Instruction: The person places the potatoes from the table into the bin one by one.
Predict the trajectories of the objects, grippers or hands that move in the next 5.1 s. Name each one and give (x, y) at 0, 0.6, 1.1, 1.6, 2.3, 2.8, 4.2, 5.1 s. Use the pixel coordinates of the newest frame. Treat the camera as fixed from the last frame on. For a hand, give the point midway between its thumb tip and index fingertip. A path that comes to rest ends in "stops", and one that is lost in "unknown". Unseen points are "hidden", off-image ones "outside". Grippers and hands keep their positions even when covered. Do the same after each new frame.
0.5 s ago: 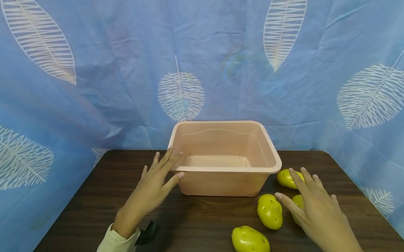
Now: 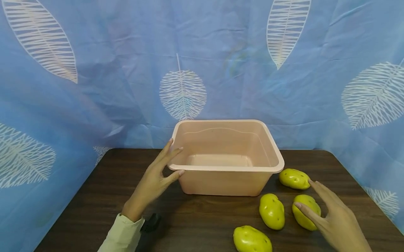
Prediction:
yellow potato: (307, 211) (307, 211) (301, 206) (303, 207) (309, 206) (311, 200) (248, 144) (215, 124)
right hand: (308, 190) (304, 198) (301, 201) (301, 202) (308, 199) (311, 193) (251, 138) (215, 119)

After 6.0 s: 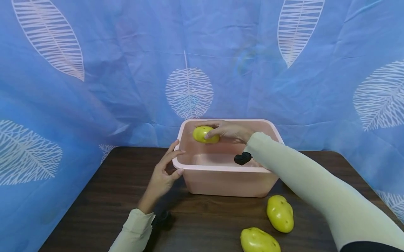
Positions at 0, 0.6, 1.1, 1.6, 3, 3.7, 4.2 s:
yellow potato: (206, 134) (204, 137) (223, 160) stops
right hand: (205, 132) (203, 135) (205, 134) (217, 125) (312, 144) (314, 163) (308, 169)

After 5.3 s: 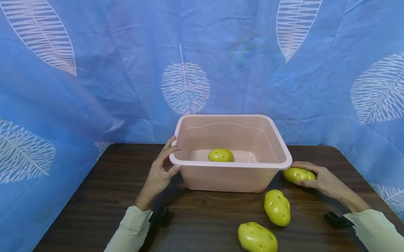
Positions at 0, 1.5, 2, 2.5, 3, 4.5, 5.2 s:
yellow potato: (299, 176) (316, 150) (305, 138) (276, 130) (249, 118) (201, 130) (197, 137)
right hand: (298, 172) (314, 144) (303, 131) (275, 123) (249, 111) (201, 124) (198, 132)

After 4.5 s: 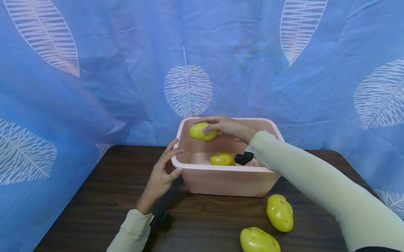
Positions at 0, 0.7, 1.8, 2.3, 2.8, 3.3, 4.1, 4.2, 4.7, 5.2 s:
yellow potato: (204, 132) (200, 139) (196, 162) stops
right hand: (203, 126) (200, 134) (211, 127) (240, 126) (274, 146) (283, 177) (279, 205) (278, 206) (274, 207) (275, 210)

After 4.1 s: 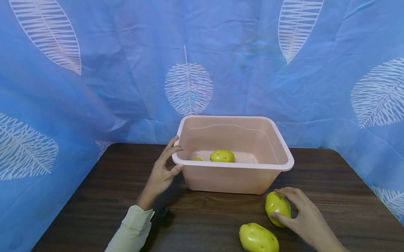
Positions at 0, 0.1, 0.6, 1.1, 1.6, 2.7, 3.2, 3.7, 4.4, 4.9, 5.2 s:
yellow potato: (278, 209) (278, 209) (277, 207) (277, 208) (285, 209) (299, 193) (290, 140) (266, 116) (252, 115) (249, 120) (248, 125)
right hand: (278, 202) (277, 203) (273, 203) (274, 207) (279, 204) (302, 186) (294, 135) (271, 110) (254, 110) (252, 116) (250, 120)

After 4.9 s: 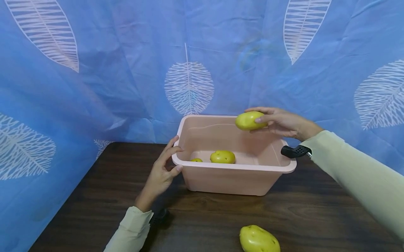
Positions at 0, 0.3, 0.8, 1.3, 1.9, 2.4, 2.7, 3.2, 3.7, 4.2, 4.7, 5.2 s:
yellow potato: (251, 121) (250, 125) (251, 125) (247, 138) (246, 149) (244, 162) stops
right hand: (254, 116) (252, 120) (253, 121) (257, 120) (272, 115) (287, 127) (292, 147) (291, 184) (280, 208) (273, 227) (259, 239) (256, 244)

